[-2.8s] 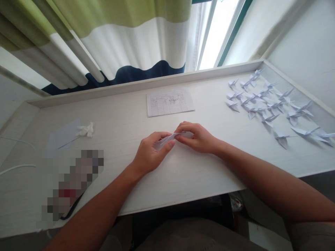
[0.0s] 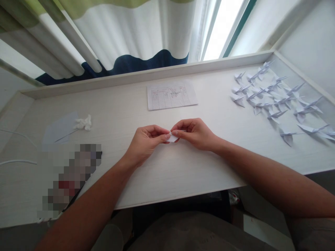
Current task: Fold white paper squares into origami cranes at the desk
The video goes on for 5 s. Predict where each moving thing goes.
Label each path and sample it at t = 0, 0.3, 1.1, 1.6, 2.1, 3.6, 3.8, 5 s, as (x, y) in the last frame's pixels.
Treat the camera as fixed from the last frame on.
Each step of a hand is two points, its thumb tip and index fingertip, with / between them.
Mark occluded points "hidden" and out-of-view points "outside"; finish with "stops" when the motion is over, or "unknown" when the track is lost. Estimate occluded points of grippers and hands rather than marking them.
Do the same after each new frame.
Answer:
left hand: (173, 135)/(169, 134) (174, 135)/(170, 132) (174, 137)/(170, 130) (175, 135)/(174, 135) (172, 133)/(171, 131) (176, 137)/(172, 135) (176, 138)/(172, 135) (177, 136)/(176, 139)
right hand: (171, 135)/(171, 135) (170, 135)/(171, 135) (172, 134)/(172, 135) (172, 132)/(171, 132) (173, 140)/(169, 140) (170, 140)/(176, 132) (171, 139)/(176, 130) (173, 133)/(174, 120)

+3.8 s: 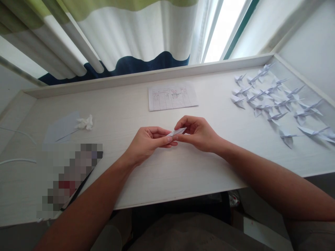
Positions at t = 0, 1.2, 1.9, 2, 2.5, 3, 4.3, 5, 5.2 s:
right hand: (172, 140)/(177, 130) (174, 133)/(175, 121) (171, 135)/(175, 141) (170, 134)/(174, 141) (171, 132)/(175, 141) (169, 135)/(173, 139) (171, 132)/(173, 139) (171, 133)/(173, 141) (171, 133)/(173, 142)

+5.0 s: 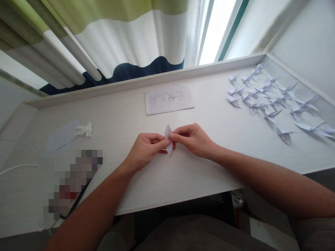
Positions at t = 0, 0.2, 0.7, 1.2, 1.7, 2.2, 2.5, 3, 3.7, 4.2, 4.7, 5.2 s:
partly folded white paper crane: (169, 140) (168, 141) (168, 141) (169, 140) (169, 135) (165, 129) (166, 129) (166, 130) (166, 129) (166, 129) (167, 133) (168, 133)
left hand: (175, 141)/(173, 143) (175, 141)/(172, 144) (177, 143)/(172, 144) (177, 144)/(175, 144) (173, 135)/(167, 138) (169, 133)/(166, 134) (170, 134)/(167, 134) (168, 133)/(166, 132) (167, 133)/(166, 131) (168, 133)/(165, 132) (170, 134)/(162, 128) (175, 137)/(170, 135)
right hand: (168, 136)/(170, 144) (167, 137)/(170, 145) (166, 137)/(170, 145) (166, 137)/(171, 143) (168, 133)/(173, 134) (167, 139)/(163, 136) (167, 137)/(166, 135) (169, 136)/(170, 136) (167, 138)/(167, 132) (168, 137)/(170, 135) (167, 139)/(170, 136) (166, 133)/(172, 137)

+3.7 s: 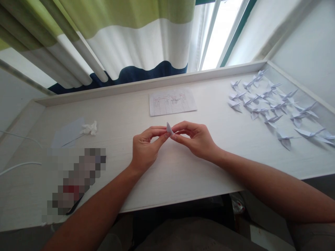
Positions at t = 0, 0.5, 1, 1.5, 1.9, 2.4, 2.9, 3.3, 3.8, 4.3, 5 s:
partly folded white paper crane: (170, 130) (170, 130) (170, 134) (172, 134) (172, 139) (172, 140) (172, 139) (168, 134) (167, 132) (170, 135) (171, 136)
left hand: (171, 134)/(170, 132) (172, 134)/(168, 133) (173, 135)/(166, 129) (178, 138)/(173, 136) (178, 143)/(169, 137) (178, 142)/(166, 136) (177, 143)/(166, 136) (174, 138)/(163, 131) (172, 134)/(162, 130) (174, 136)/(167, 132) (171, 132)/(175, 134)
right hand: (171, 139)/(170, 133) (171, 138)/(173, 136) (171, 139)/(173, 136) (169, 134)/(175, 138) (170, 138)/(167, 131) (174, 138)/(166, 132) (176, 135)/(171, 134) (173, 142)/(169, 142) (174, 142)/(170, 142) (167, 139)/(173, 138) (174, 136)/(171, 139)

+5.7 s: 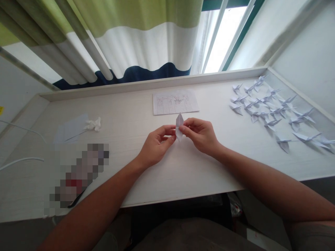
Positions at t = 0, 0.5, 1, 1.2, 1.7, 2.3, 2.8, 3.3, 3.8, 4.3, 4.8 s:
partly folded white paper crane: (179, 127) (174, 131) (175, 132) (174, 130) (173, 130) (175, 129) (175, 130) (175, 131) stops
left hand: (177, 137)/(179, 128) (177, 134)/(174, 139) (179, 134)/(176, 141) (178, 132)/(175, 138) (179, 133)/(174, 138) (178, 133)/(173, 132) (178, 133)/(175, 133) (180, 133)/(176, 137) (179, 132)/(175, 135) (177, 131)/(171, 126) (175, 130)/(172, 128)
right hand: (179, 126)/(180, 130) (176, 138)/(175, 131) (176, 131)/(179, 136) (175, 135)/(177, 135) (175, 134)/(175, 133) (174, 138)/(178, 135) (174, 137)/(177, 139) (178, 132)/(175, 127) (180, 132)/(171, 128) (179, 134)/(173, 133) (174, 135)/(171, 133)

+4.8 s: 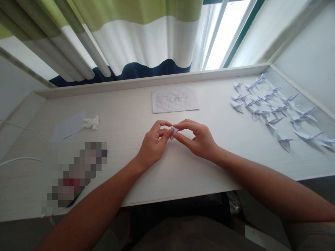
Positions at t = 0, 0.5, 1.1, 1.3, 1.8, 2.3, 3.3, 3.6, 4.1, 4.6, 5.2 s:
left hand: (174, 129)/(171, 127) (177, 132)/(169, 125) (177, 132)/(171, 131) (175, 132)/(174, 128) (172, 131)/(170, 137) (180, 133)/(177, 132) (177, 131)/(167, 124) (176, 131)/(165, 131) (174, 137)/(173, 137) (174, 136)/(174, 134) (177, 134)/(170, 126)
right hand: (173, 134)/(171, 131) (176, 130)/(174, 125) (173, 130)/(173, 130) (173, 130)/(174, 131) (173, 132)/(172, 129) (177, 123)/(179, 126) (174, 131)/(175, 128) (174, 133)/(172, 129) (177, 135)/(174, 133) (178, 135)/(176, 136) (173, 137)/(172, 131)

